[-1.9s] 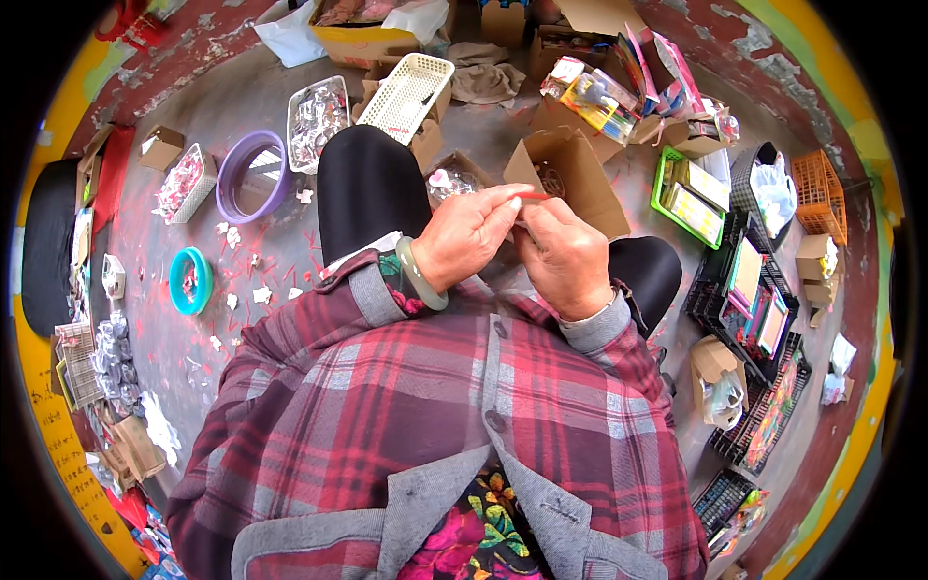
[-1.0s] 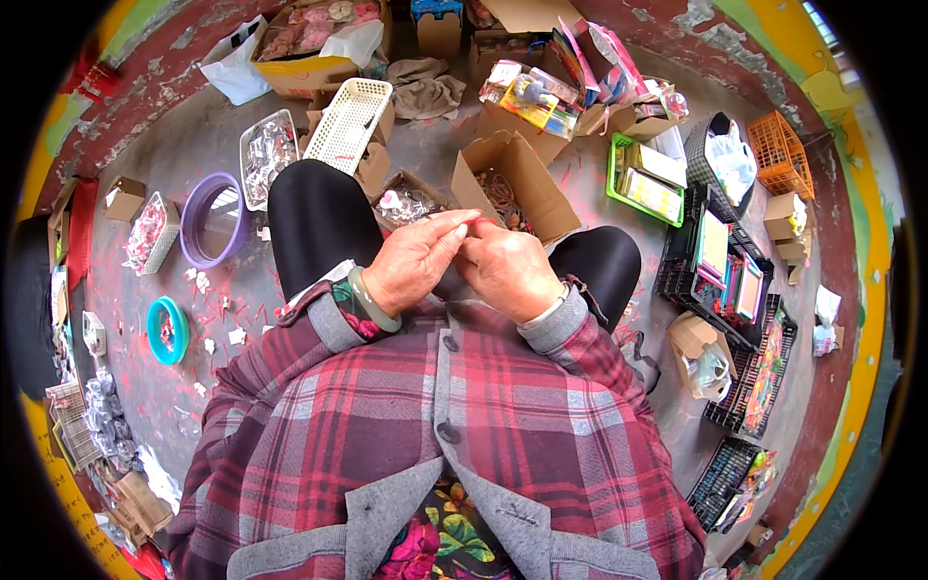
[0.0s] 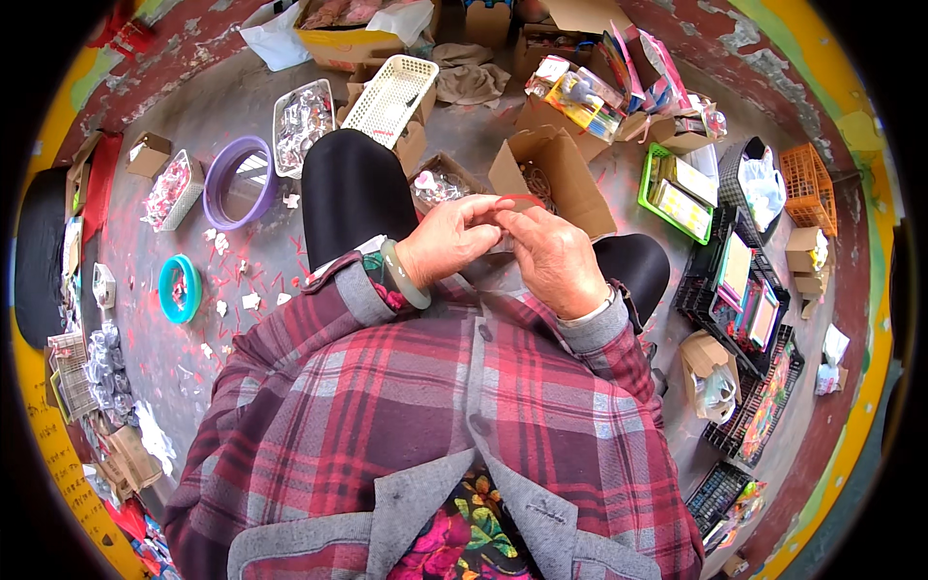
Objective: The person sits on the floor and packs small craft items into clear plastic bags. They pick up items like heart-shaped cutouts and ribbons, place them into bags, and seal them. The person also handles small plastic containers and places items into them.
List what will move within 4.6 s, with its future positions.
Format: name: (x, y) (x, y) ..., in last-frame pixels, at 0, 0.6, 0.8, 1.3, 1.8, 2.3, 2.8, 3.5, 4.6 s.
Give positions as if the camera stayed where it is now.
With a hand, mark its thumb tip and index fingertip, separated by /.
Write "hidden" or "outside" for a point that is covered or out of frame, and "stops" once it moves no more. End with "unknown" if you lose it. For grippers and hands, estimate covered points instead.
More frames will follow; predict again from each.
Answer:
clear plastic bag: (503, 241) (493, 230) (487, 228) (479, 215) (476, 193) (469, 201) (489, 230) (484, 246) (486, 243)
lavender hair tie with purple bead: hidden hidden hidden hidden hidden hidden (565, 186) (514, 212) (512, 211)
red adhesive backing strip: (519, 199) (507, 195) (500, 194) (478, 185) (469, 169) (464, 177) (488, 204) (480, 210) (482, 211)
left hand: (498, 229)/(512, 207) (487, 212)/(498, 206) (488, 205)/(500, 205) (474, 191)/(485, 195) (453, 189)/(466, 185) (450, 195)/(463, 191) (475, 216)/(487, 220) (482, 220)/(487, 234) (492, 216)/(506, 223)
right hand: (518, 238)/(508, 220) (505, 242)/(500, 229) (501, 242)/(496, 226) (506, 226)/(496, 208) (552, 209)/(544, 194) (529, 207)/(531, 203) (588, 181)/(574, 183) (541, 208)/(525, 205) (528, 227)/(519, 194)

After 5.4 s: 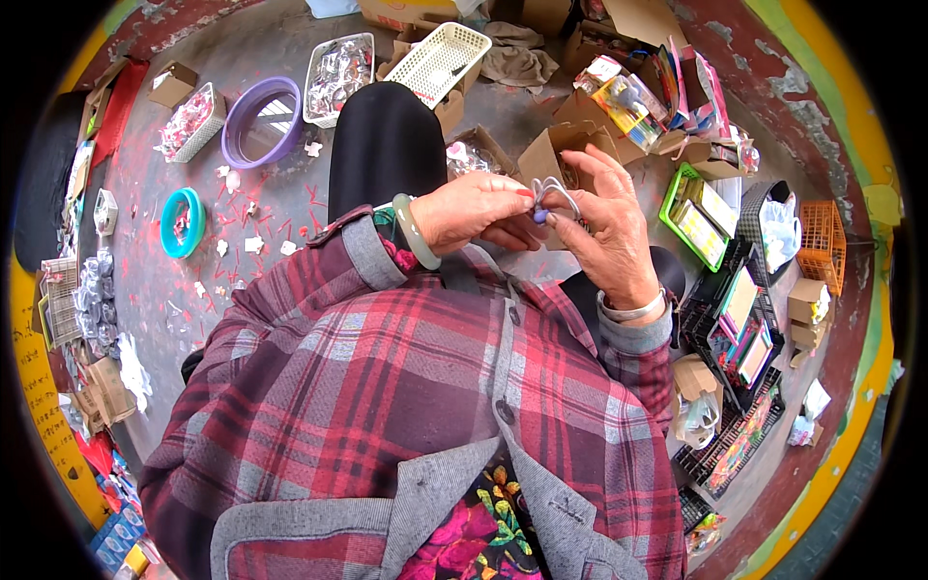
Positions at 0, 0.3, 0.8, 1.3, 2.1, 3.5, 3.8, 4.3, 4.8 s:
clear plastic bag: (523, 229) (523, 230) (527, 230) (533, 230) (534, 225) (529, 221) (533, 224) (538, 211) (562, 204)
lavender hair tie with purple bead: (552, 202) (551, 211) (551, 209) (545, 213) (541, 218) (531, 223) (533, 226) (538, 219) (560, 210)
red adhesive backing strip: (523, 191) (528, 197) (529, 194) (535, 191) (544, 190) (539, 185) (549, 195) (548, 174) (583, 158)
left hand: (533, 198)/(547, 212) (534, 199)/(548, 215) (537, 198)/(552, 215) (537, 194)/(553, 204) (532, 190)/(550, 198) (531, 182)/(551, 190) (537, 190)/(557, 202) (529, 167)/(551, 185) (544, 195)/(549, 200)
right hand: (563, 219)/(559, 199) (557, 227)/(553, 214) (556, 225)/(551, 210) (546, 238)/(543, 218) (566, 218)/(563, 205) (557, 227)/(558, 201) (554, 226)/(553, 214) (564, 214)/(572, 190) (600, 189)/(585, 191)

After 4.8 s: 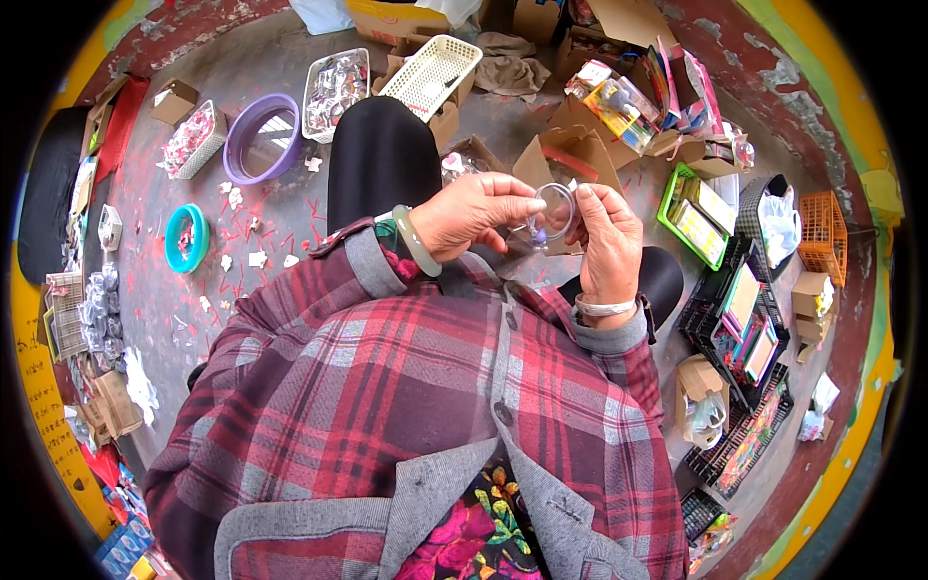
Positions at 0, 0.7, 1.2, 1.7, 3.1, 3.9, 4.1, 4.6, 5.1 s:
clear plastic bag: (551, 207) (554, 196) (559, 200) (547, 206) (535, 216) (527, 229) (528, 231) (531, 233) (522, 240)
lavender hair tie with purple bead: (550, 213) (548, 205) (555, 208) (543, 210) (537, 221) (527, 229) (528, 229) (533, 234) (531, 243)
red adhesive backing strip: (570, 161) (583, 159) (590, 161) (561, 169) (549, 174) (539, 204) (538, 207) (548, 213) (588, 210)
left hand: (533, 199)/(539, 204) (537, 229)/(539, 229) (535, 238)/(542, 227) (527, 186)/(542, 184) (514, 176)/(529, 181) (530, 209)/(546, 208) (532, 216)/(546, 213) (535, 218)/(545, 220) (526, 200)/(539, 208)
right hand: (588, 190)/(573, 193) (588, 190)/(569, 190) (599, 191)/(580, 187) (572, 197)/(561, 190) (573, 199)/(561, 199) (549, 210)/(550, 199) (548, 215)/(550, 207) (563, 211)/(565, 207) (613, 208)/(612, 199)

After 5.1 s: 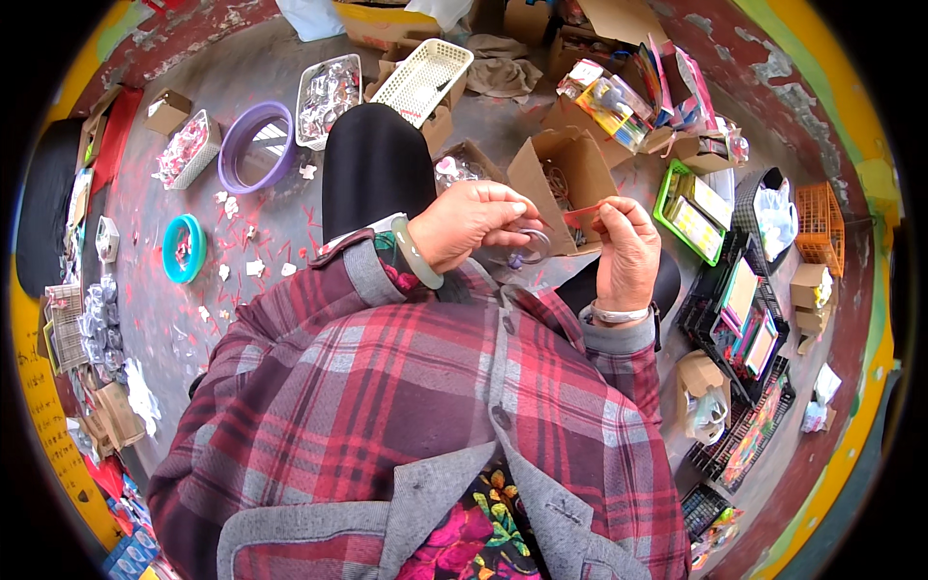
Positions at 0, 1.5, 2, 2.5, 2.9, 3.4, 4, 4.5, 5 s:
clear plastic bag: (518, 244) (522, 239) (523, 240) (523, 243) (522, 246) (526, 242) (538, 242) (529, 250) (527, 255)
red adhesive backing strip: (583, 212) (668, 349) hidden hidden hidden hidden hidden hidden hidden
right hand: (607, 209)/(606, 200) (673, 345)/(671, 342) (653, 372)/(653, 358) (651, 368)/(654, 372) (700, 344)/(685, 337) (662, 270)/(654, 258) (569, 237)/(564, 229) stops

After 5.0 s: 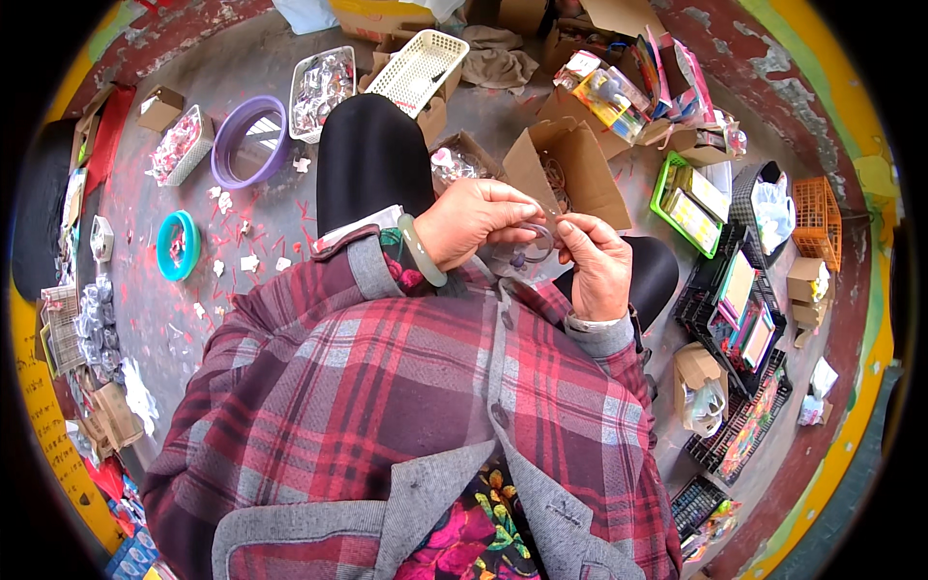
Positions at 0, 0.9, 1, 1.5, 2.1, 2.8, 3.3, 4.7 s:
clear plastic bag: (525, 246) (527, 248) (527, 248) (530, 246) (531, 229) (534, 232) (523, 227) (534, 251)
right hand: (565, 227)/(562, 217) (567, 230)/(563, 218) (568, 229)/(562, 220) (567, 230)/(561, 221) (573, 215)/(576, 188) (566, 228)/(565, 217) (597, 221)/(596, 209) (564, 227)/(562, 221)

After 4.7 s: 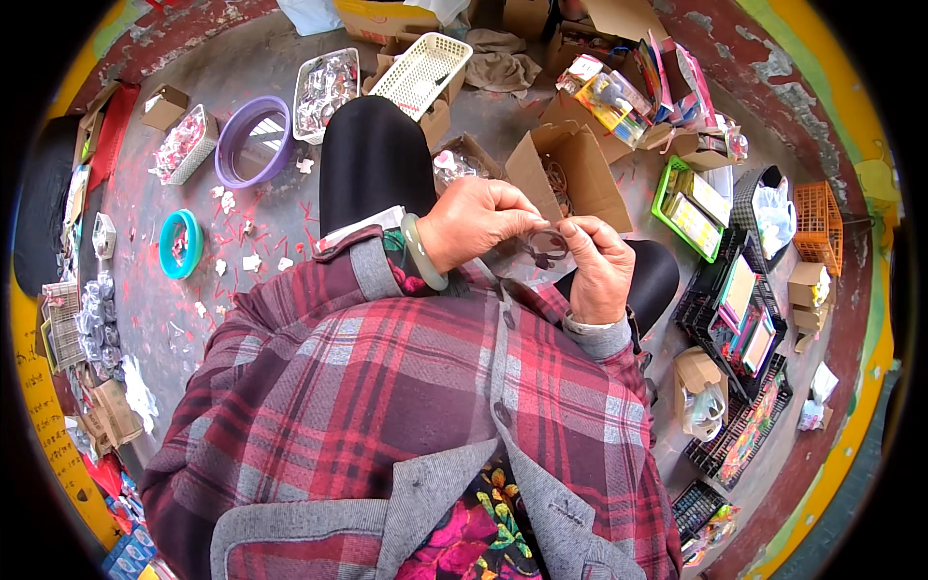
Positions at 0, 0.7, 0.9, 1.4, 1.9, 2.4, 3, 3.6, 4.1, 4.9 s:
clear plastic bag: (535, 252) (563, 234) (556, 217) (551, 222) (553, 227) (547, 226) (540, 233) stops
lavender hair tie with purple bead: (544, 248) (562, 239) (552, 221) (551, 222) (553, 227) (547, 226) (540, 233) (543, 234) (545, 236) (540, 231)
left hand: (536, 222)/(539, 223) (542, 250)/(540, 250) (527, 206)/(526, 211) (530, 199)/(530, 200) (529, 220)/(532, 215) (524, 202)/(531, 202) (525, 200)/(524, 208) (533, 215)/(531, 218) (530, 214)/(535, 213) (538, 215)/(541, 217)
right hand: (565, 229)/(563, 223) (599, 213)/(589, 208) (592, 216)/(586, 211) (575, 222)/(565, 215) (579, 219)/(567, 212) (570, 222)/(557, 212) (562, 222)/(551, 217) (561, 225)/(554, 217) (572, 222)/(566, 214) (564, 222)/(557, 214)

